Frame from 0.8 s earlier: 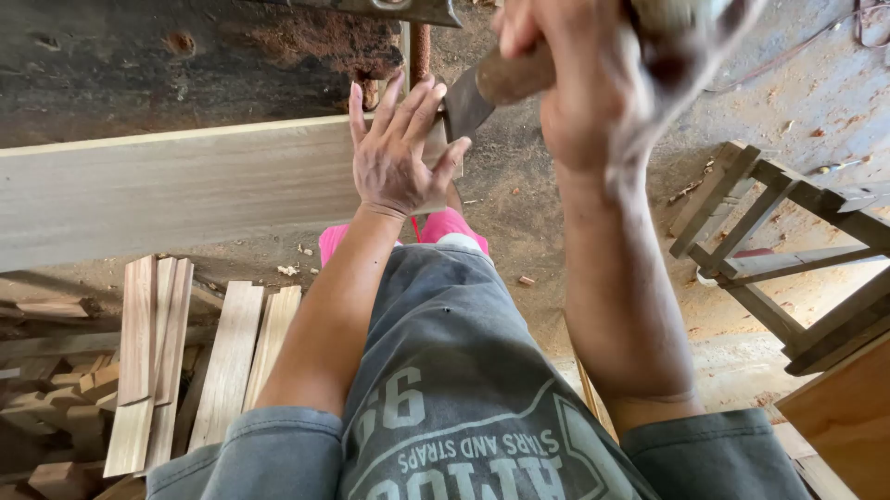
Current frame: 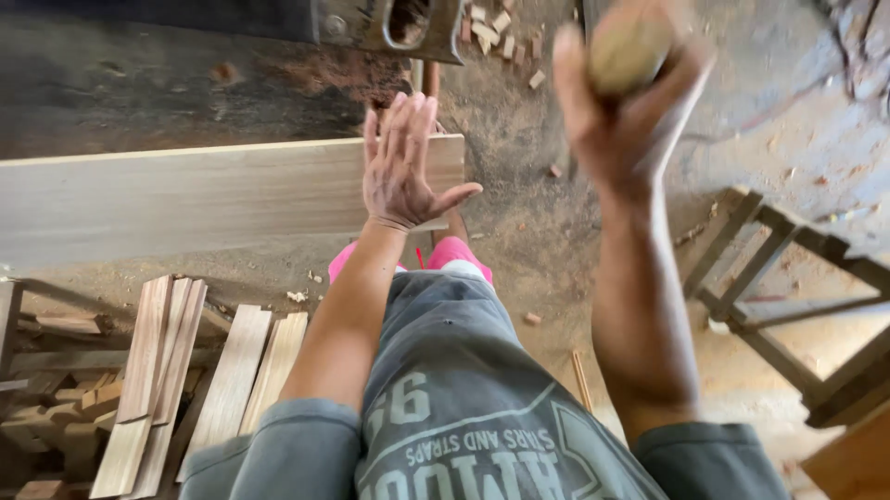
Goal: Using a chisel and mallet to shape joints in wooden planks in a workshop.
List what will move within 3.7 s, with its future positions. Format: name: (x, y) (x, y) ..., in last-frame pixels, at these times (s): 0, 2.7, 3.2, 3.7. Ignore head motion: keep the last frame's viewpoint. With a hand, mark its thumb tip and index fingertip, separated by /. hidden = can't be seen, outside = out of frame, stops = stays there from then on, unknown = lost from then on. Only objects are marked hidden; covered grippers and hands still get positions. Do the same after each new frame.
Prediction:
wide chisel with wooden handle: (619, 58) hidden hidden (101, 169)
grey-brown plank with tenons: (229, 199) (243, 26) (138, 66) outside
left hand: (481, 184)/(428, 100) (146, 265)/(22, 188) outside outside

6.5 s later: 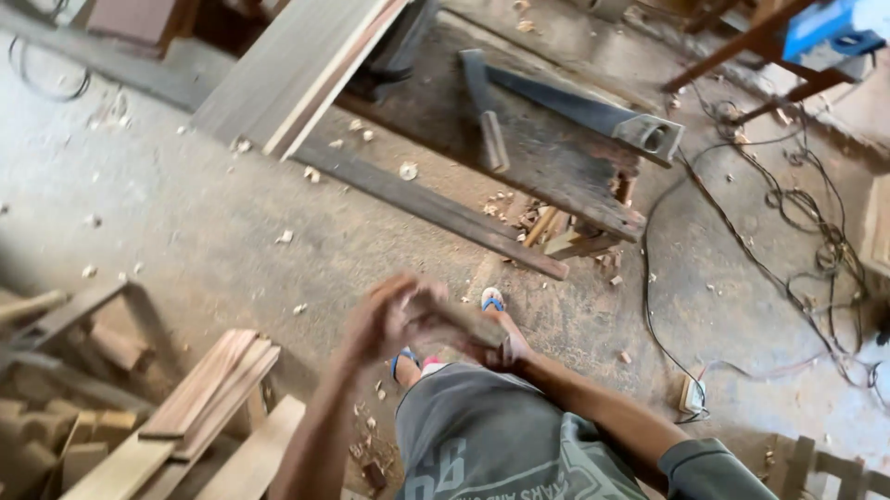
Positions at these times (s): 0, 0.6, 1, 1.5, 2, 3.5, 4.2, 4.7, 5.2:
wide chisel with wooden handle: (487, 114) (487, 114) (510, 193) (610, 265) outside (843, 300) (782, 279) (781, 277) (782, 303)
pale yellow plank with tenons: (452, 322) (534, 275) (468, 265) (492, 234) (498, 202) (695, 202) (703, 190) (703, 193) (683, 196)
left hand: (441, 321)/(438, 293) (417, 308)/(427, 278) (385, 310)/(376, 291) (381, 258)/(376, 237) (437, 206)/(463, 209) (584, 311)/(615, 247) (579, 314)/(610, 260) (583, 312)/(608, 257) (578, 306)/(600, 256)
right hand: (450, 349)/(450, 300) (547, 285)/(535, 265) (480, 244)/(519, 217) (590, 284)/(603, 273) (841, 475)/(845, 472) (857, 277)/outside (820, 237)/(827, 262) (816, 238)/(825, 261) (776, 258)/(780, 282)

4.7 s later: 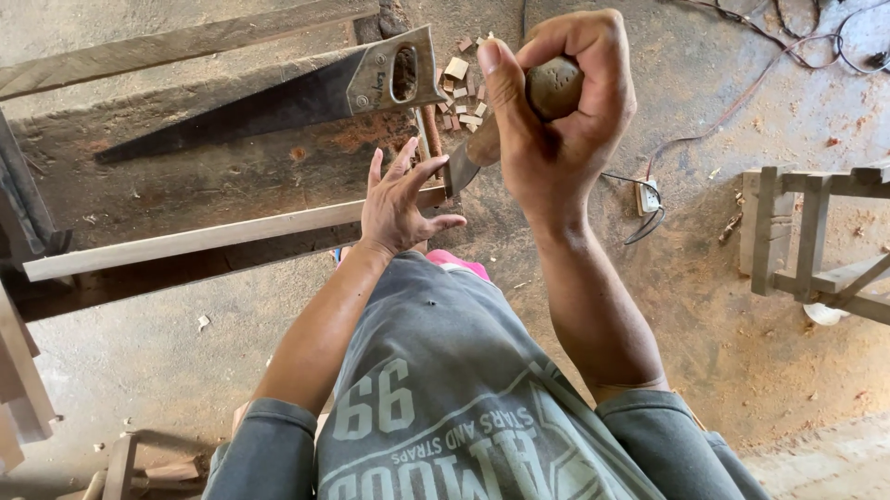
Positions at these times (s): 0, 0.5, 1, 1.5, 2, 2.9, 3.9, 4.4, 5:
wide chisel with wooden handle: (494, 136) (515, 168) (538, 168) (509, 189) (529, 170) (546, 190) (489, 208) (514, 229) (507, 232)
pale yellow plank with tenons: (234, 232) (236, 234) (248, 241) (241, 242) (242, 244) (243, 245) (254, 249) (234, 242) (235, 242)
left hand: (465, 229)/(443, 157) (460, 225)/(436, 161) (452, 240)/(433, 160) (447, 222)/(438, 164) (462, 242)/(440, 158) (461, 240)/(442, 163) (441, 214)/(436, 163) (447, 218)/(447, 169) (451, 218)/(451, 176)
right hand: (491, 45)/(531, 58) (467, 120)/(498, 140) (494, 142)/(512, 152) (461, 164)/(477, 170) (488, 145)/(499, 152) (510, 159)/(518, 168) (454, 186)/(469, 184) (525, 244)/(534, 238) (529, 257)/(541, 248)

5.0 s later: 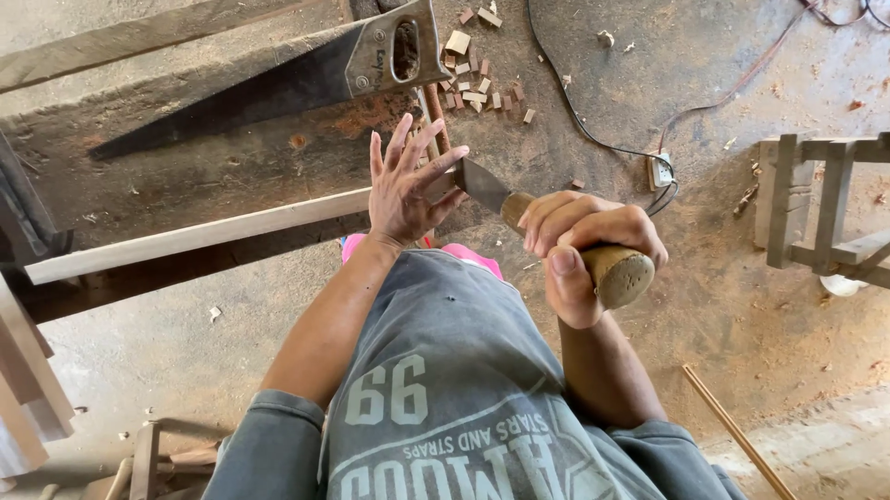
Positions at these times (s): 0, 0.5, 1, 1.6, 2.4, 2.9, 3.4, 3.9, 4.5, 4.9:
wide chisel with wooden handle: (535, 219) (532, 226) (530, 217) (553, 183) (557, 204) (590, 194) (635, 212) (605, 216) (628, 244) (625, 260)
pale yellow plank with tenons: (243, 225) (237, 227) (240, 226) (254, 237) (262, 254) (276, 248) (294, 244) (246, 191) (20, 132) (195, 242)
left hand: (466, 195)/(466, 151) (466, 201)/(466, 153) (464, 203)/(464, 153) (456, 211)/(436, 134) (387, 231)/(394, 203) (400, 246)/(407, 214) (405, 237)/(384, 217) (199, 164)/(174, 195) (4, 172)/outside (259, 214)/(255, 166)
right hand: (560, 247)/(572, 236) (557, 269)/(571, 254) (560, 249)/(574, 240) (515, 172)/(528, 169) (521, 185)/(526, 193) (616, 179)/(631, 180) (670, 179)/(682, 188) (609, 231)/(613, 238) (602, 216)/(603, 231) (627, 229)/(625, 240)

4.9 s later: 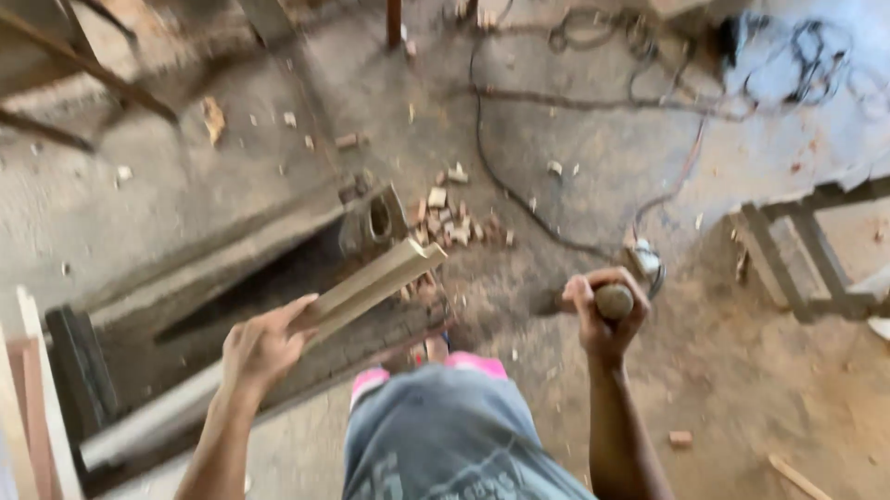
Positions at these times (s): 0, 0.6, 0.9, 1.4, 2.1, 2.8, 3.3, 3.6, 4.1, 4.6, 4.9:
wide chisel with wooden handle: (591, 301) (515, 293) (494, 277) (475, 285) (473, 284) (472, 272) (468, 274) (460, 278) (487, 266) (470, 277) (464, 285)
pale yellow plank with tenons: (264, 354) (281, 351) (281, 345) (270, 348) (272, 347) (278, 343) (273, 345) (271, 347) (274, 343) (273, 349) (271, 350)
left hand: (309, 327)/(306, 292) (350, 336)/(348, 299) (457, 326)/(433, 267) (451, 314)/(443, 271) (450, 315)/(446, 275) (450, 314)/(441, 275) (452, 310)/(442, 275) (447, 302)/(439, 269) (457, 320)/(436, 260) (453, 314)/(439, 277) (448, 310)/(440, 276)
right hand: (582, 276)/(585, 286) (501, 282)/(510, 290) (465, 266)/(478, 269) (459, 271)/(473, 277) (458, 267)/(472, 273) (435, 260)/(450, 265) (427, 264)/(443, 263) (418, 270)/(432, 267) (451, 255)/(462, 255) (430, 267)/(446, 266) (423, 278)/(437, 275)

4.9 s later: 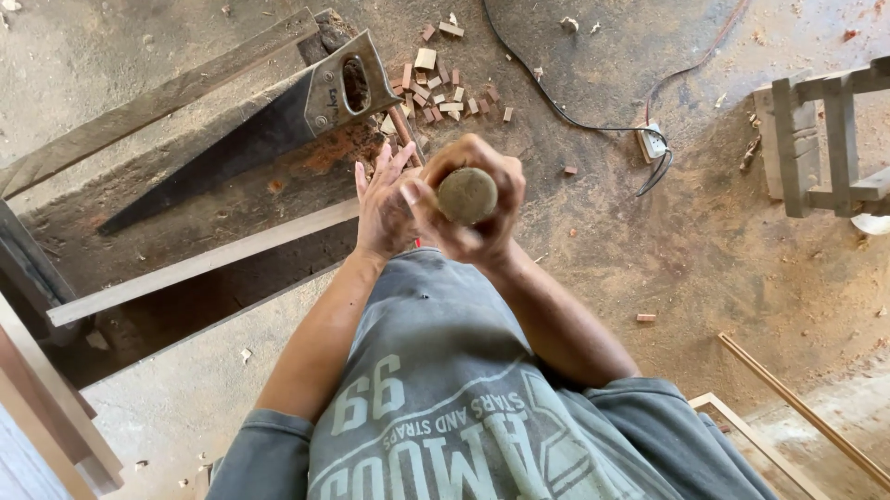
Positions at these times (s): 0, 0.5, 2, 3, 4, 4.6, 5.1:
wide chisel with wooden handle: (462, 196) (487, 176) (442, 162) (469, 170) (594, 212) (625, 226) hidden
pale yellow plank with tenons: (229, 253) (236, 249) (224, 258) (225, 250) (264, 264) (197, 211) outside
left hand: (436, 212)/(428, 172) (443, 216)/(433, 166) (445, 213)/(421, 147) (437, 217)/(417, 154) (334, 244)/(356, 202) (226, 213)/(168, 174) (24, 88)/outside
right hand: (409, 184)/(427, 180) (440, 162)/(453, 163) (411, 164)/(420, 162) (436, 157)/(445, 163) (569, 182)/(579, 193) (602, 208)/(609, 222) unknown

